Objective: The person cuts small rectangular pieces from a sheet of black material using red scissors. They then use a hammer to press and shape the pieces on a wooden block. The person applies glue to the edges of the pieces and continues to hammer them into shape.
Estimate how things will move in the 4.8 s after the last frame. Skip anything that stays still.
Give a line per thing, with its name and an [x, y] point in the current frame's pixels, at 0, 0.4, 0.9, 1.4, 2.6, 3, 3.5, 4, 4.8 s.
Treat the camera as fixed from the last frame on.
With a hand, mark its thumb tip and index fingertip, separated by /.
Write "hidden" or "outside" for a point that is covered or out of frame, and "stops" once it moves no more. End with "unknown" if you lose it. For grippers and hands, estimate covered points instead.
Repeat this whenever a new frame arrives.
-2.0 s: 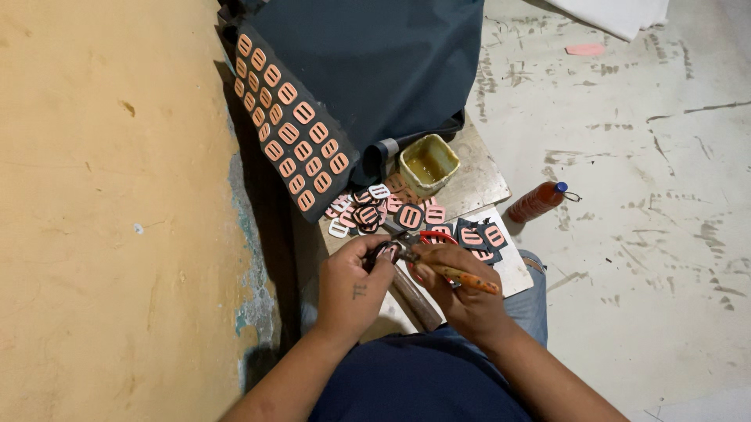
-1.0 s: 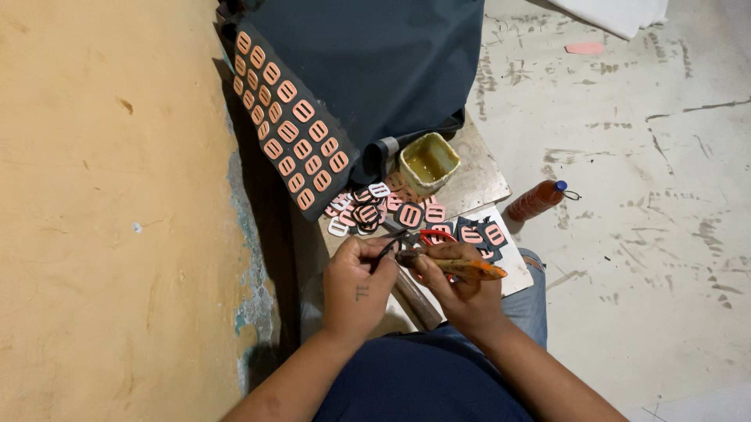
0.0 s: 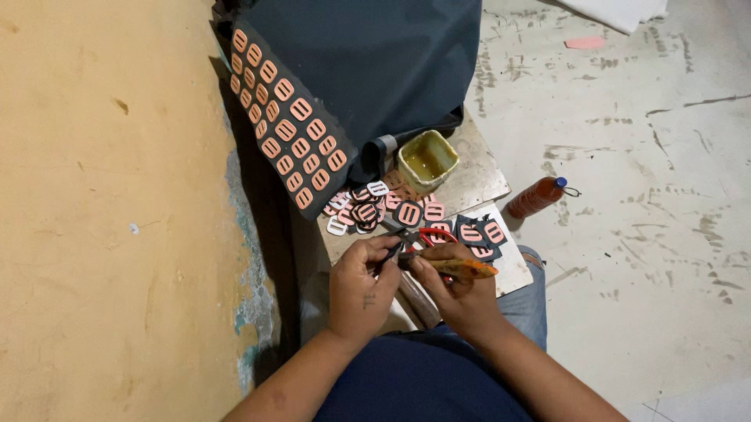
glue brush with orange handle: [451, 266] [459, 259] [452, 276] [464, 267] [425, 139] stops
pink buckle on black backing: [388, 254] [389, 252] [390, 255] [399, 260] [392, 264] [382, 241] [447, 202] [462, 187] [462, 187]
pink buckle on black backing: [408, 213] [408, 213] [408, 213] [408, 213] [408, 213] [408, 213] [408, 213] [407, 214] [370, 274]
hammer with wooden handle: [417, 298] [417, 298] [417, 298] [417, 298] [417, 298] [417, 298] [417, 298] [417, 298] [401, 301]
left hand: [392, 259]/[384, 255] [393, 256]/[386, 253] [390, 251]/[388, 239] [392, 253]/[394, 235] [377, 262]/[384, 250] [367, 250]/[362, 240] [377, 254]/[374, 248] [366, 283]/[357, 272] [374, 265]/[374, 255]
right hand: [419, 267]/[425, 259] [431, 259]/[434, 256] [419, 273]/[421, 259] [438, 263]/[438, 244] [420, 134]/[429, 132] [413, 228]/[405, 209] [447, 208]/[454, 200] [419, 216]/[427, 200] [404, 294]/[409, 268]

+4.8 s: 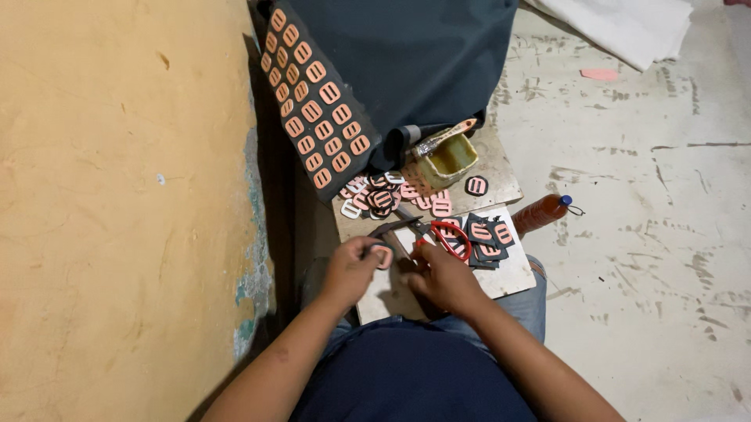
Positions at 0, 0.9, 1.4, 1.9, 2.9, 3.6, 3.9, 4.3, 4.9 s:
pink buckle on black backing: [380, 256] [350, 254] stops
hammer with wooden handle: [417, 275] [416, 249] [337, 193] [333, 219] [343, 204] [341, 205] [331, 203] [338, 201] [341, 207]
left hand: [380, 253]/[380, 244] [350, 248]/[351, 245] [347, 245]/[342, 239] stops
right hand: [407, 284]/[415, 260] [398, 259]/[405, 241] [357, 227]/[364, 208] [365, 245]/[370, 230] [374, 244]/[374, 226] [370, 246]/[372, 229] [363, 242]/[367, 227] [367, 244]/[370, 228] [369, 246]/[369, 228]

